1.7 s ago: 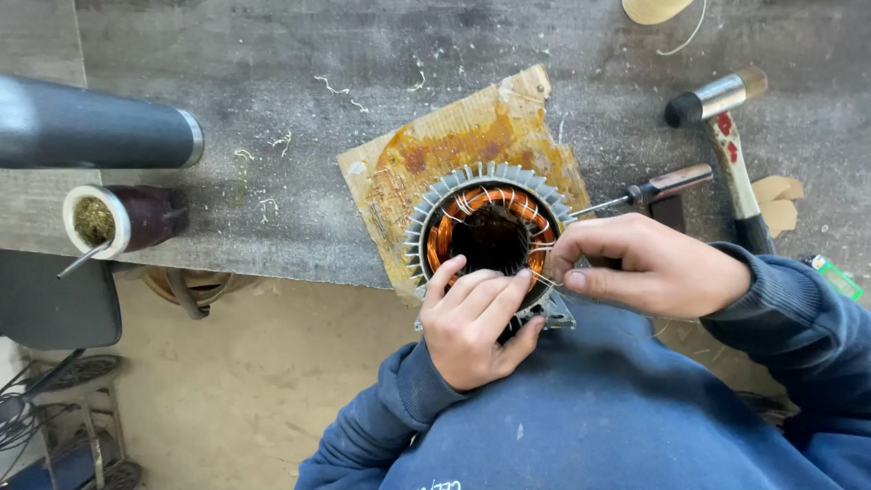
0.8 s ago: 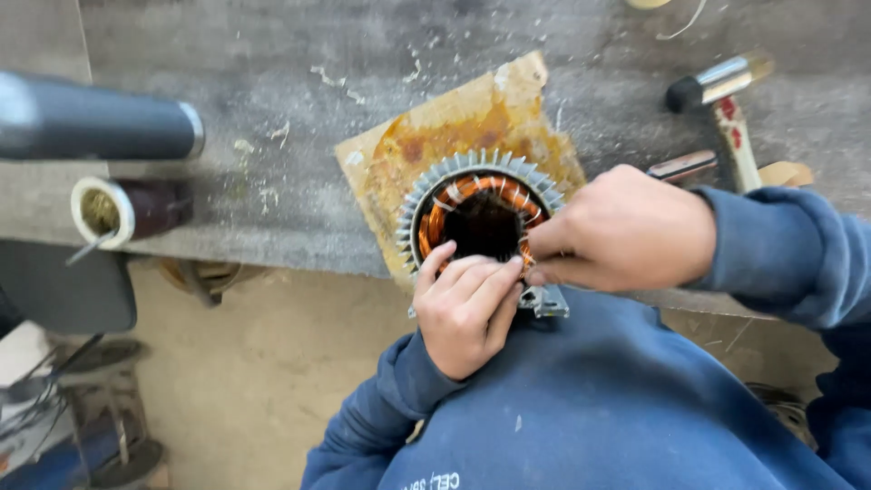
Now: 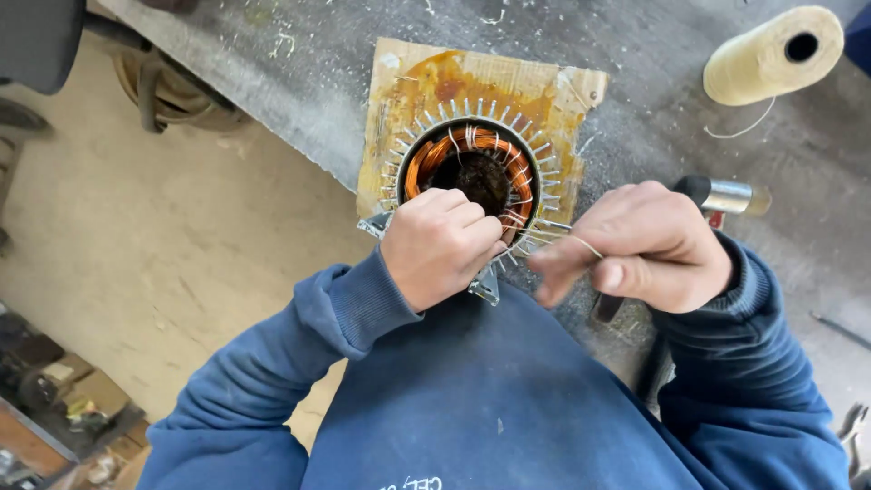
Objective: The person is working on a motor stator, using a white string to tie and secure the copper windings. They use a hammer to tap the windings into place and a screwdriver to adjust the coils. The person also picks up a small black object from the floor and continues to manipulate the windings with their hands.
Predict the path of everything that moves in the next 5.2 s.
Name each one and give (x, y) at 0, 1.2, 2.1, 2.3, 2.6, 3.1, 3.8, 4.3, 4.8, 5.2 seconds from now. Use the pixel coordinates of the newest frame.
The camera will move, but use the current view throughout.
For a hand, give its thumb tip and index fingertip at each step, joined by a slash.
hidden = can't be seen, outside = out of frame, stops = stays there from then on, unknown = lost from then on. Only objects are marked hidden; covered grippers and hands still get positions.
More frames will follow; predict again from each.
finned motor stator with copper windings: (471, 182) (476, 160) (461, 158) (471, 174) (468, 176) (460, 178) (470, 178) (454, 179) (446, 182) (455, 188)
white lacing string with loop: (555, 237) (480, 213) (508, 150) (521, 179) (516, 194) (480, 232) (444, 244) (415, 240) (412, 259) (411, 275)
stained cardboard sheet: (476, 143) (476, 143) (476, 143) (476, 143) (476, 143) (482, 141) (491, 142) (493, 150) stops
left hand: (509, 235)/(478, 243) (443, 208)/(472, 214) (455, 216)/(478, 206) (470, 242)/(487, 224) (470, 256)/(478, 232) (425, 264)/(453, 238) (463, 243)/(451, 241) (453, 278)/(436, 237) (455, 276)/(443, 235) (452, 270)/(444, 240)
right hand: (597, 277)/(534, 262) (459, 283)/(513, 222) (479, 152)/(481, 216) (490, 201)/(494, 253) (449, 251)/(483, 274) (400, 301)/(434, 318) (398, 262)/(415, 298) (417, 265)/(440, 315) (376, 303)/(395, 332) (387, 305)/(398, 339)

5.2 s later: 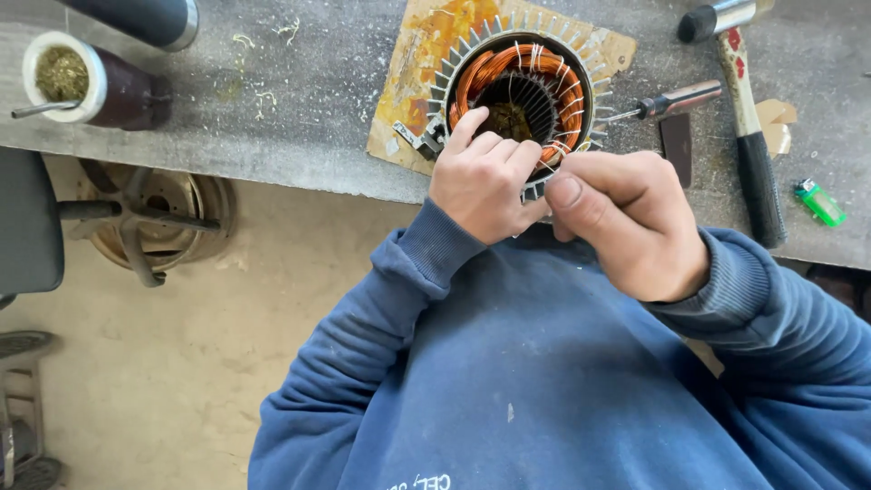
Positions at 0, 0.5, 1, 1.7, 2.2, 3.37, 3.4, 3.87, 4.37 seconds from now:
finned motor stator with copper windings: (517, 103) (516, 105) (513, 99) (522, 117) (534, 93) (538, 118) (541, 109) (541, 98) (537, 89)
white lacing string with loop: (561, 152) (587, 191) (584, 209) (575, 209) (614, 123) (601, 183) (602, 180) (590, 214) (627, 173)
left hand: (552, 182)/(528, 161) (572, 177)/(522, 146) (549, 169)/(516, 150) (557, 171)/(512, 160) (604, 167)/(596, 155) (538, 149)/(517, 142) (547, 145)/(521, 140) (553, 165)/(553, 147) (542, 168)/(546, 141)
right hand: (560, 185)/(567, 237) (617, 204)/(634, 248) (594, 245)/(623, 283) (584, 240)/(619, 281) (693, 118)/(685, 183) (645, 283)/(646, 306) (645, 284)/(647, 306) (689, 317)/(650, 325) (744, 232)/(734, 216)

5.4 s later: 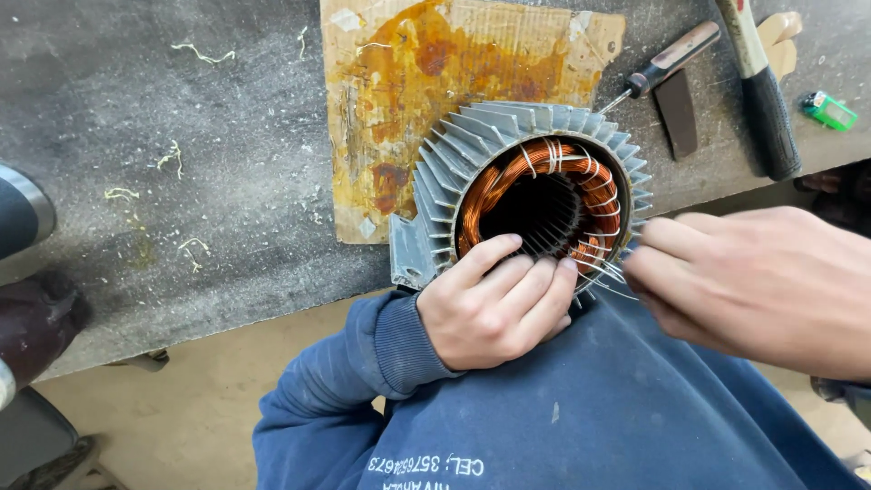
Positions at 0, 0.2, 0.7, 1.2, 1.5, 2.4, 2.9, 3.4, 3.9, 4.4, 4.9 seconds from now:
finned motor stator with copper windings: (531, 204) (535, 202) (546, 205) (560, 207) (563, 207) (565, 216) (556, 218) (554, 215) (558, 216) (562, 214) (548, 213)
white lacing string with loop: (610, 278) (622, 276) (636, 277) (662, 278) (825, 332) (755, 275) (665, 284) (727, 286) (661, 264) (646, 270) (733, 371)
left hand: (575, 315)/(571, 262) (580, 310)/(573, 264) (594, 313)/(583, 264) (607, 316)/(590, 265) (610, 316)/(593, 269) (609, 322)/(589, 275) (600, 325)/(585, 274) (597, 327)/(585, 275) (602, 325)/(588, 272) (605, 323)/(590, 269) (591, 327)/(570, 282)
right hand: (638, 300)/(654, 289) (641, 304)/(641, 261) (677, 333)/(658, 312) (734, 379)/(695, 352) outside/(853, 391) (851, 347)/(842, 269) (688, 313)/(700, 277) (672, 376)/(642, 357) (645, 317)/(669, 292) (652, 265)/(660, 243) (755, 320)/(657, 345)

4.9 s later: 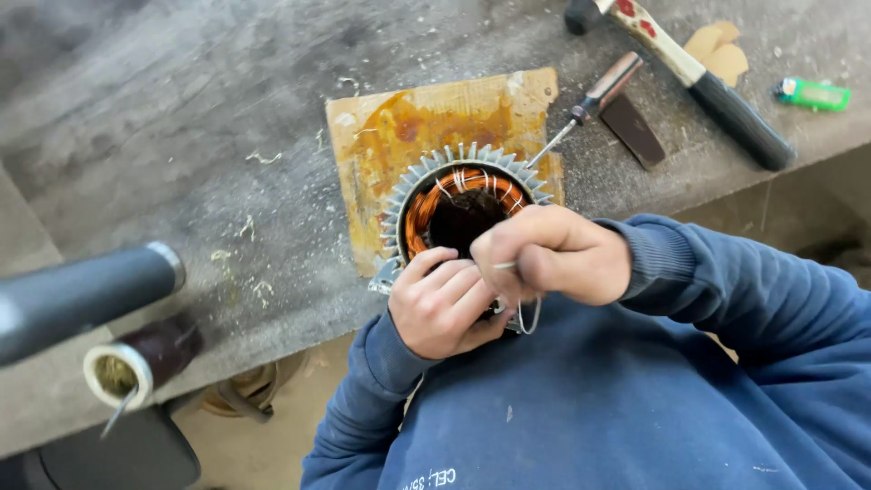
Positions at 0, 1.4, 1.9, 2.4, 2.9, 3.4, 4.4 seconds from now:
finned motor stator with copper windings: (465, 222) (473, 266) (480, 262) (485, 251) (477, 253) (466, 238) (470, 244)
white lacing string with loop: (523, 294) (502, 403) (566, 393) (587, 387) (545, 348) (567, 249) (578, 292)
flat dark brown wedge: (633, 131) (633, 131) (633, 131) (633, 131) (633, 131) (633, 131) (643, 320)
left hand: (513, 307)/(499, 275) (498, 289)/(486, 293) (544, 314)/(490, 311) (554, 307)/(492, 304) (533, 314)/(520, 281) (491, 285)/(476, 302) (518, 292)/(484, 290)
right hand: (535, 257)/(518, 299) (552, 412)/(568, 389) (649, 463)/(631, 436) (695, 473)/(662, 439) (651, 432)/(624, 407) (674, 131)/(656, 159) (725, 355)/(732, 341)

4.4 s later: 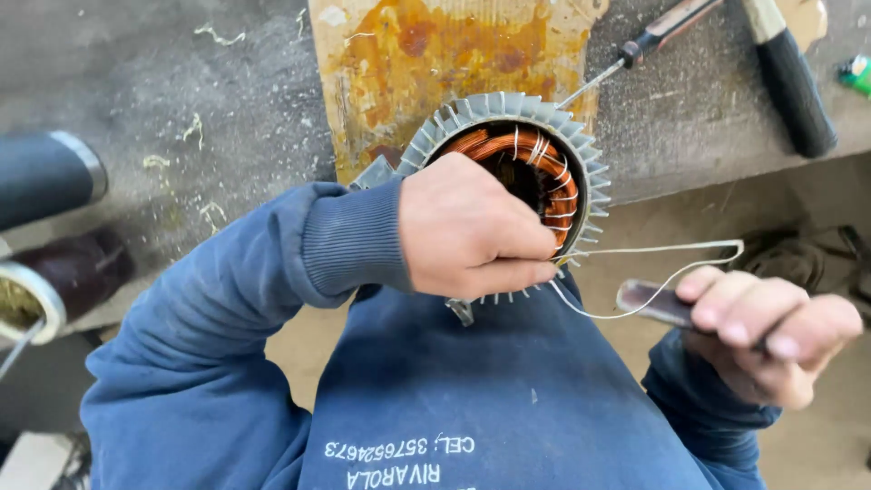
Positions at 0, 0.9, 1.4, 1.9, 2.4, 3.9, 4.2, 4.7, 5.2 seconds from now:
finned motor stator with copper windings: (501, 195) (478, 183) (492, 187) (497, 174) (500, 169) (520, 191) (520, 175) stops
white lacing string with loop: (640, 276) (618, 217) (623, 289) (624, 208) (620, 218) (598, 221) (604, 214) (592, 211) (574, 212)
flat dark brown wedge: (674, 308) (497, 302) (493, 277) (507, 259) (511, 279) (527, 312) (544, 304) (574, 290) (607, 275)
left hand: (555, 264)/(508, 254) (520, 259)/(478, 253) (483, 263)/(460, 232) (509, 237)/(462, 222) (505, 233)/(456, 221) (504, 234)/(487, 233) (503, 230)/(481, 227) (507, 231)/(477, 228) (504, 237)/(477, 232)
right hand: (764, 358)/(778, 346) (513, 311)/(501, 332) (454, 359)/(480, 310) (474, 311)/(502, 283) (524, 282)/(527, 302) (619, 323)/(514, 306) (600, 314)/(523, 306) (612, 253)/(561, 291) (667, 350)/(583, 286)

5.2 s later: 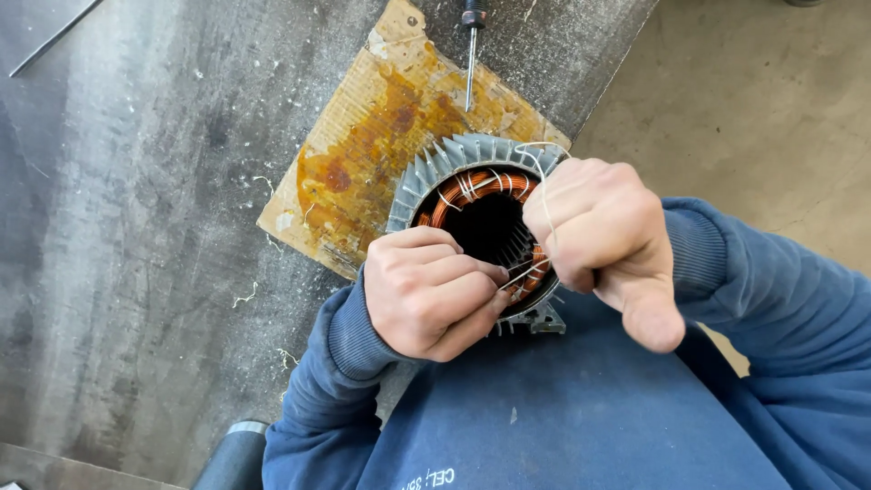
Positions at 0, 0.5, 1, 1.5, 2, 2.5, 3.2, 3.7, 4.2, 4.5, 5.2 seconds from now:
finned motor stator with copper windings: (485, 231) (489, 238) (487, 243) (472, 244) (465, 237) (465, 243) (473, 236) (477, 243) (461, 243) (470, 246) (487, 265)
white lacing string with loop: (542, 215) (520, 231) (515, 237) (524, 236) (511, 227) (522, 232) (504, 232) (505, 236) (513, 232) (516, 234) (527, 154)
flat dark brown wedge: (593, 278) (606, 267) (600, 255) (589, 261) hidden hidden hidden hidden hidden hidden (585, 289)
left hand: (508, 290)/(491, 294) (507, 292)/(488, 298) (505, 298)/(484, 303) (499, 293)/(458, 303) (498, 292)/(457, 303) (502, 295)/(460, 301) (501, 300)/(474, 298) (502, 300)/(476, 300) (491, 305)/(465, 304) (495, 303)/(467, 306) (575, 240)/(577, 221)
right hand: (671, 341)/(596, 279) (697, 345)/(605, 261) (716, 311)/(607, 237) (696, 231)/(627, 261) (576, 346)/(591, 286) (575, 325)/(586, 250) (571, 294)/(600, 252) (573, 202)/(591, 238) (587, 315)/(585, 300) (637, 280)/(587, 289) (798, 63)/(745, 92)

